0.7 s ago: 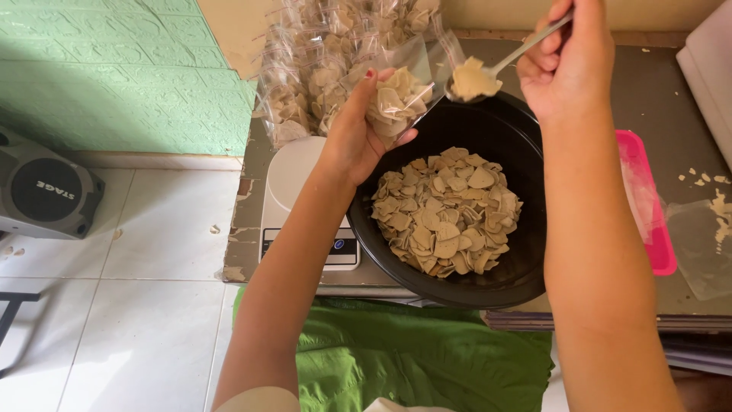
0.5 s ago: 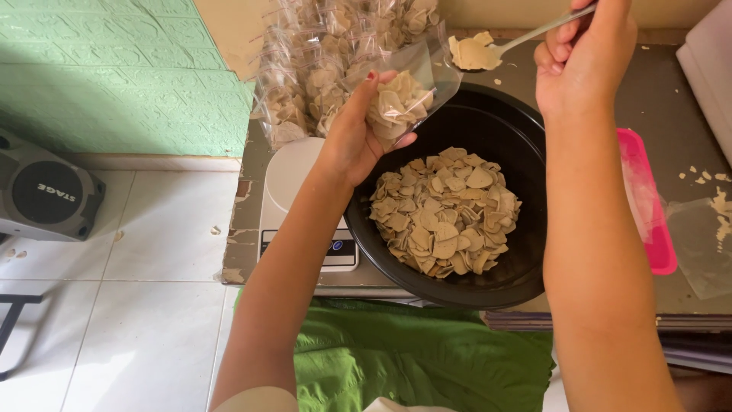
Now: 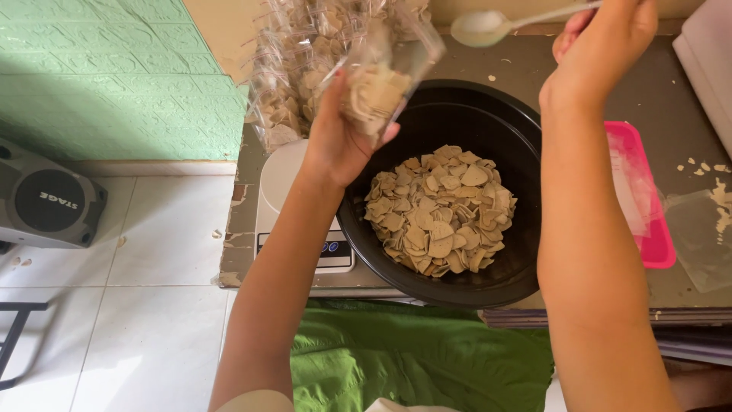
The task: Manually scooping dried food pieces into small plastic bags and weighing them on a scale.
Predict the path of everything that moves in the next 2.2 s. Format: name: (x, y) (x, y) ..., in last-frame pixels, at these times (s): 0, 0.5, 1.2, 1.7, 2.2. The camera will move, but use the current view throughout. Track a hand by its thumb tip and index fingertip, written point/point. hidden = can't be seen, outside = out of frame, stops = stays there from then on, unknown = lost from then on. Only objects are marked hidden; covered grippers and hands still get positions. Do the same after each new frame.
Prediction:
metal spoon: (522, 22) (437, 122) (415, 149) (420, 135) (426, 123)
left hand: (343, 74)/(381, 71) (374, 91)/(378, 92) stops
right hand: outside/(601, 11) (444, 87)/(439, 105) (413, 123)/(415, 143) (426, 95)/(426, 119) (438, 76)/(437, 103)

